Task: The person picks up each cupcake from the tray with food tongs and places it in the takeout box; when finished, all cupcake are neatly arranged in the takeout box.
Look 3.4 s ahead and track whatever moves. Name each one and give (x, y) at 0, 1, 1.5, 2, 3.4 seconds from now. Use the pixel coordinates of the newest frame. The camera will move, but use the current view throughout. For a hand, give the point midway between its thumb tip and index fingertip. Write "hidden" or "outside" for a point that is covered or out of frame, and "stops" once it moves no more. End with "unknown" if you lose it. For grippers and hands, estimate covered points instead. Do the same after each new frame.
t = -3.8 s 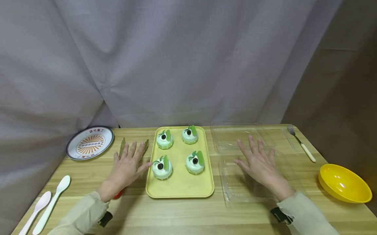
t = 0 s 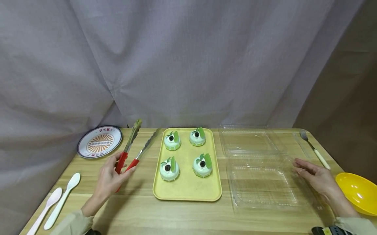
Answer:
red-handled metal tongs: (131, 154) (137, 172) (138, 177) (140, 177) hidden
left hand: (136, 160) (137, 177) (137, 179) (140, 179) unknown

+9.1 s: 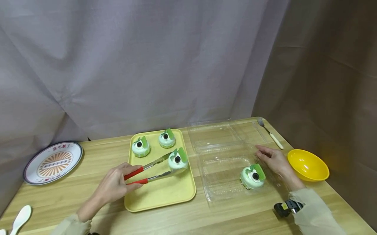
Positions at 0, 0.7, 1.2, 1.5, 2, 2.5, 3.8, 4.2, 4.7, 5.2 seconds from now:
red-handled metal tongs: (148, 174) (203, 163) (206, 164) (208, 164) stops
green frosted cupcake: (178, 161) (232, 155) (233, 158) (235, 159) (235, 160) (234, 162) stops
left hand: (150, 175) (202, 164) (208, 165) (209, 164) (211, 163) (212, 165) (210, 168) stops

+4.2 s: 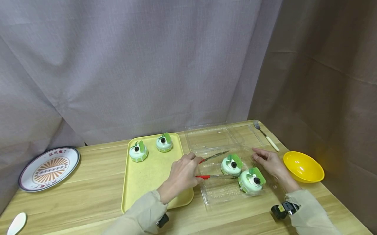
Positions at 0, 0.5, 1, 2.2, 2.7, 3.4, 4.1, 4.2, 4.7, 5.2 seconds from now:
red-handled metal tongs: (208, 168) (208, 168) (208, 168) (203, 170) (205, 170) (150, 158) (111, 165) (111, 165) (111, 164) (113, 167)
left hand: (208, 170) (207, 169) (206, 168) (204, 170) (205, 170) (152, 160) (113, 166) (113, 166) (112, 167) (115, 169)

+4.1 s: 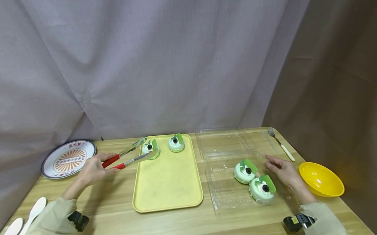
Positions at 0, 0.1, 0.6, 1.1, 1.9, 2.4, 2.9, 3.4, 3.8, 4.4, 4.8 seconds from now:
red-handled metal tongs: (124, 161) (124, 160) (124, 160) (126, 163) (127, 170) (167, 174) (201, 181) (206, 182) (208, 182) (206, 178) (206, 173)
green frosted cupcake: (151, 149) (151, 149) (151, 149) (153, 151) (156, 157) (204, 167) (236, 179) (238, 185) (238, 186) (234, 190) (234, 190)
left hand: (126, 162) (126, 162) (125, 162) (128, 165) (130, 171) (167, 176) (200, 182) (207, 182) (209, 182) (206, 178) (205, 171)

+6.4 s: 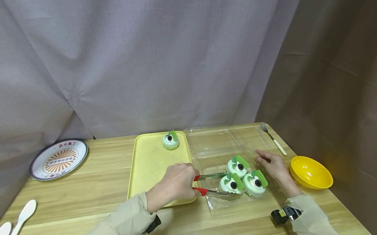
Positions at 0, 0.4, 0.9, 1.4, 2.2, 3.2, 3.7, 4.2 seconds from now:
red-handled metal tongs: (204, 185) (204, 184) (192, 165) (166, 151) (147, 148) (148, 152) stops
left hand: (199, 188) (201, 188) (193, 167) (168, 154) (149, 149) (149, 153) stops

